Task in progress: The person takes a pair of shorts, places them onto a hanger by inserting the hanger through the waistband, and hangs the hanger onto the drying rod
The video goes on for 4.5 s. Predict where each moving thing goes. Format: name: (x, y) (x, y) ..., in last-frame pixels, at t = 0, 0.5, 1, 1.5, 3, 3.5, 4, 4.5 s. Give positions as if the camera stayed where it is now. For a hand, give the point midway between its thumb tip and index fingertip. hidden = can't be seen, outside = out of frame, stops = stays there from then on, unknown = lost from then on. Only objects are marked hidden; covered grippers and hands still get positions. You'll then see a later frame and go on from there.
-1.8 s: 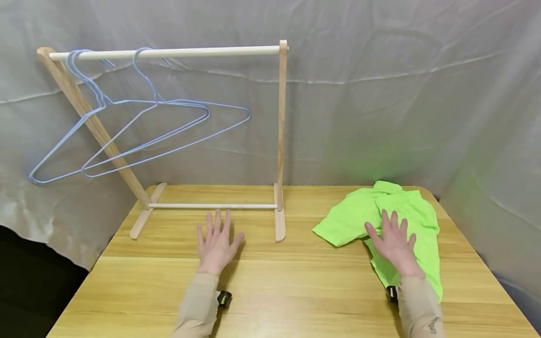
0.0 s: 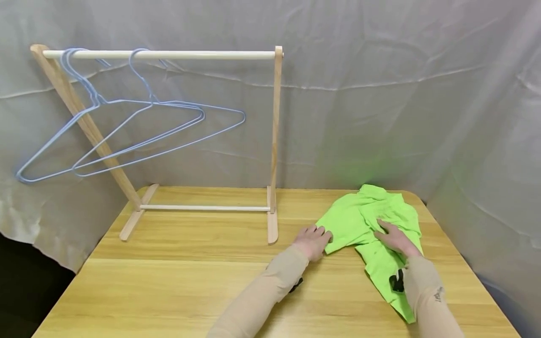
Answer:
neon green shorts: (373, 228) (356, 232) (340, 244) (323, 253) (317, 258) (309, 256) (291, 269) (292, 269)
left hand: (329, 245) (314, 258) (294, 289) (281, 309) (290, 255) (256, 222) (248, 236) (262, 247)
right hand: (377, 225) (362, 229) (344, 233) (331, 237) (338, 229) (356, 215) (333, 226) (327, 233)

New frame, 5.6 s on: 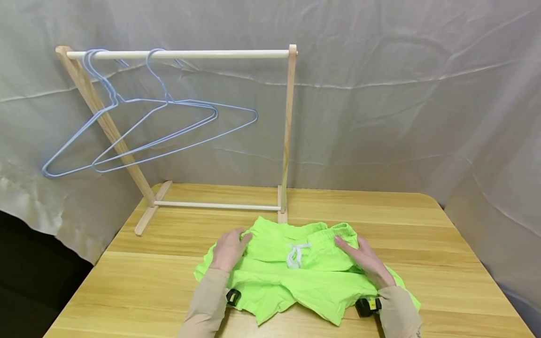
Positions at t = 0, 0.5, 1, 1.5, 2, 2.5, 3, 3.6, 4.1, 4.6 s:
neon green shorts: (298, 273) (294, 274) (294, 274) (294, 275) (295, 275) (295, 275) (294, 276) (293, 267) (293, 261) (293, 268)
left hand: (249, 232) (235, 239) (249, 225) (250, 233) (251, 238) (250, 241) (248, 234) (241, 218) (225, 206) (232, 225)
right hand: (337, 237) (340, 247) (342, 244) (340, 243) (338, 231) (337, 239) (338, 246) (346, 234) (360, 214) (345, 224)

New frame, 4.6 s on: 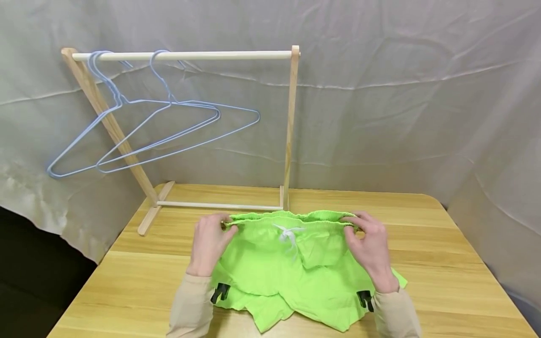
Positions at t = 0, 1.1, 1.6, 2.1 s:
left hand: (235, 225) (225, 190) (166, 123) unknown
right hand: (347, 224) (338, 229) (337, 230) unknown

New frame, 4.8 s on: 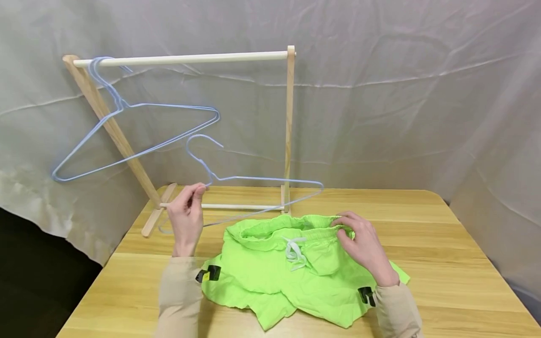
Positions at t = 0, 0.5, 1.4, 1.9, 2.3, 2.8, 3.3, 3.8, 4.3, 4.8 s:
light blue wire hanger: (214, 179) (225, 196) (231, 199) (241, 203) (249, 205) (261, 208) (274, 211) (287, 216) (300, 223) (305, 223)
left hand: (205, 187) (217, 202) (222, 204) (231, 206) (239, 209) (250, 210) (263, 215) (275, 220) (287, 226) (292, 229)
right hand: (338, 229) (338, 229) (338, 228) (337, 231) (335, 230) (332, 230) (329, 231) (326, 232) (319, 234) (316, 228)

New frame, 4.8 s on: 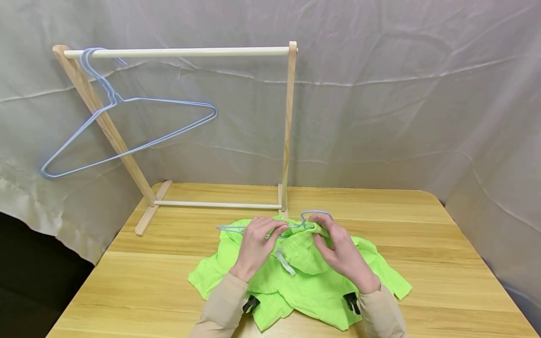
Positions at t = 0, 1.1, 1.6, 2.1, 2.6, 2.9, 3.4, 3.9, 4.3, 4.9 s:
light blue wire hanger: (303, 223) (320, 219) (333, 214) (336, 212) (335, 214) (334, 214) (336, 214) (339, 212) (345, 210) (337, 217)
left hand: (290, 229) (291, 225) (293, 240) (288, 241) (284, 235) (280, 234) (267, 235) (257, 233) (252, 222) (229, 225)
right hand: (314, 228) (319, 224) (331, 218) (334, 217) (333, 218) (332, 218) (332, 218) (335, 217) (342, 215) (335, 222)

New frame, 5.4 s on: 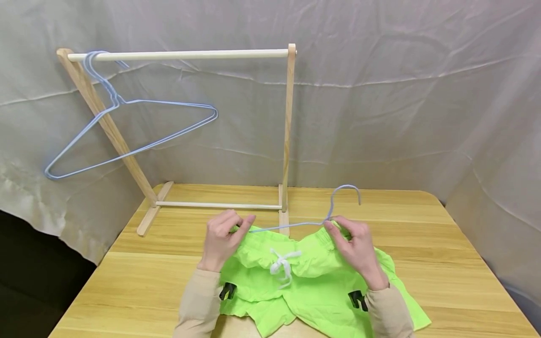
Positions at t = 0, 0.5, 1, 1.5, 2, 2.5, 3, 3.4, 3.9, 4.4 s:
neon green shorts: (294, 280) (293, 282) (293, 283) (293, 281) (292, 280) (290, 278) (289, 275) (287, 274) stops
light blue wire hanger: (327, 221) (317, 225) (312, 226) (305, 222) (298, 218) (290, 211) (283, 207) (278, 203) stops
left hand: (249, 227) (271, 232) (281, 235) (274, 230) (266, 226) (258, 222) (249, 220) (245, 217) (242, 215) (241, 213)
right hand: (326, 226) (316, 229) (312, 229) (317, 227) (321, 226) (326, 225) (333, 222) stops

